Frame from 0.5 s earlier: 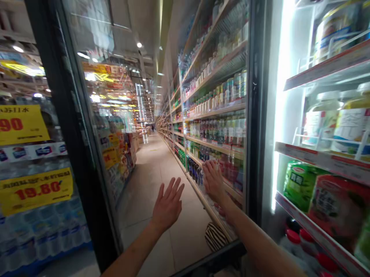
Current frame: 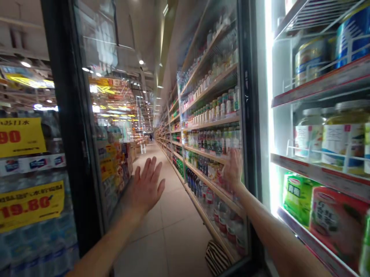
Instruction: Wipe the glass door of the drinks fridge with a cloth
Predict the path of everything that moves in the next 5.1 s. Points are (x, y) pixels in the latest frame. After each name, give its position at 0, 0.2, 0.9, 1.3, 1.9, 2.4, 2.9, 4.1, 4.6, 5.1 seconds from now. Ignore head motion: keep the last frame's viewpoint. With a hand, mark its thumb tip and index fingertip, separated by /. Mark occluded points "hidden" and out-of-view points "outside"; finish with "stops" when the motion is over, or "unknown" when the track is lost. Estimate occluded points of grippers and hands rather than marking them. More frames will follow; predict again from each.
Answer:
small pale cleaning cloth: (234, 155) (220, 150) (217, 142) (219, 137) (167, 146) (175, 127) (142, 124) (228, 131) (240, 154) (214, 161)
left hand: (165, 180)/(164, 163) (164, 180)/(164, 165) (145, 174)/(142, 157) (146, 175)/(143, 157) (145, 176)/(143, 160) (132, 175)/(135, 159) (105, 174)/(97, 151) (142, 151)/(136, 134) (150, 170)/(147, 152) (153, 185)/(152, 168)
right hand: (227, 161)/(230, 148) (216, 159)/(215, 145) (209, 152)/(210, 140) (211, 143)/(214, 130) (173, 152)/(165, 139) (166, 139)/(160, 124) (135, 141)/(129, 124) (217, 135)/(224, 123) (235, 154)/(243, 144) (207, 170)/(211, 155)

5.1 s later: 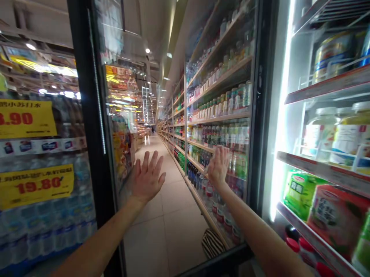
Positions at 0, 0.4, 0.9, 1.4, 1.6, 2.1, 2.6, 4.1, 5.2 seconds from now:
small pale cleaning cloth: (221, 154) (192, 162) (181, 156) (176, 200) (167, 173) (157, 178) (162, 206) (179, 170) (190, 160)
left hand: (162, 172)/(163, 156) (191, 182)/(197, 168) (178, 178)/(185, 166) (167, 207)/(181, 199) (163, 189)/(172, 178) (153, 195)/(162, 183) (155, 211)/(168, 201) (174, 175)/(186, 166) (185, 165)/(198, 158)
right hand: (214, 162)/(219, 148) (197, 171)/(203, 155) (207, 168)/(210, 154) (208, 169)/(211, 155) (208, 169)/(211, 155) (208, 169)/(211, 155) (207, 169)/(210, 156) (207, 170)/(208, 157) (207, 171)/(209, 160)

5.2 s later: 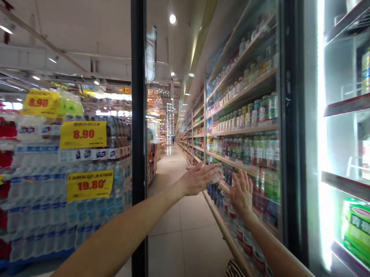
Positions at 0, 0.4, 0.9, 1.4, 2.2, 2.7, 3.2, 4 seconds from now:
small pale cleaning cloth: (213, 174) (218, 160) (198, 132) (162, 139) (159, 141) (184, 148) (198, 147) (206, 142)
left hand: (208, 178)/(221, 172) (215, 167)/(225, 159) (200, 143)/(203, 131) (169, 153)/(166, 138) (168, 156)/(164, 141) (184, 156)/(187, 141) (195, 154)/(202, 142) (209, 154)/(214, 142)
right hand: (231, 186)/(233, 174) (234, 176)/(237, 163) (231, 171)/(238, 158) stops

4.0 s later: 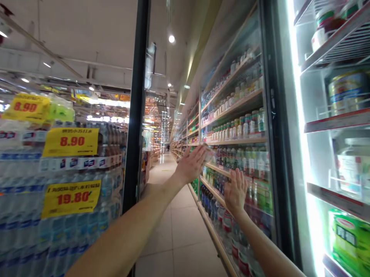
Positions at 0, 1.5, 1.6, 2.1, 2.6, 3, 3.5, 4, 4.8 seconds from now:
small pale cleaning cloth: (202, 153) (242, 162) (257, 169) (256, 180) (239, 181) (260, 188) (239, 188) (199, 216) (246, 227)
left hand: (205, 165)/(210, 153) (184, 177)/(182, 161) (184, 179)/(182, 163) (182, 194)/(180, 178) (182, 194)/(181, 178) (182, 195)/(181, 179) (181, 195)/(180, 179) (179, 217)/(180, 199) (172, 256)/(176, 232)
right hand: (227, 183)/(232, 170) (232, 173)/(230, 164) (243, 174)/(245, 165) (246, 187)/(248, 177) (230, 194)/(229, 183) (249, 193)/(254, 182) (230, 201)/(231, 186) (201, 232)/(196, 217) (234, 240)/(237, 223)

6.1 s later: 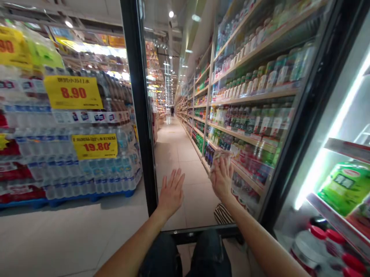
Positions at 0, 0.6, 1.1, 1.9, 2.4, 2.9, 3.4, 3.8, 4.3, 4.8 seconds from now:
small pale cleaning cloth: (223, 159) (229, 154) (255, 146) (269, 142) (275, 136) (235, 126) (236, 106) (242, 107) (252, 96) (239, 112)
left hand: (181, 189)/(185, 175) (176, 179)/(179, 163) (191, 158)/(193, 144) (193, 153)/(194, 139) (193, 153)/(193, 140) (192, 153)/(193, 140) (179, 122)/(178, 103) (179, 122)/(177, 103) stops
right hand: (214, 175)/(213, 162) (221, 166)/(219, 153) (242, 156)/(246, 144) (255, 150)/(262, 138) (263, 142)/(271, 131) (237, 138)/(232, 127) (234, 117)/(228, 106) (240, 116)/(235, 105) (235, 112)/(237, 95) (228, 129)/(230, 113)

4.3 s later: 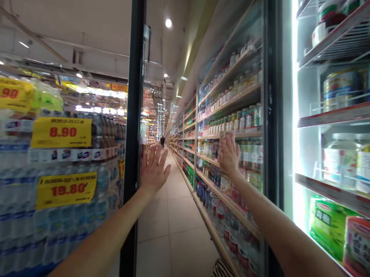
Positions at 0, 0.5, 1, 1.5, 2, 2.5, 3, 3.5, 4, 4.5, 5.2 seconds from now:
small pale cleaning cloth: (228, 140) (220, 152) (203, 166) (241, 166) (220, 169) (207, 181) (231, 180) (209, 164) (172, 192) (179, 209) (216, 190)
left hand: (168, 164)/(167, 148) (169, 164)/(168, 149) (169, 165)/(168, 150) (169, 164)/(167, 150) (170, 165)/(167, 150) (169, 167)/(167, 152) (168, 179)/(167, 162) (166, 190)/(166, 174) (153, 209)/(162, 195) (155, 224)/(164, 208) (186, 228)/(192, 214)
right hand: (217, 152)/(217, 139) (213, 167)/(213, 153) (204, 179)/(198, 169) (229, 175)/(231, 163) (214, 183)/(212, 169) (208, 193)/(201, 183) (220, 190)/(220, 177) (205, 183)/(202, 170) (174, 217)/(165, 205) (181, 231)/(172, 220) (211, 209)/(207, 197)

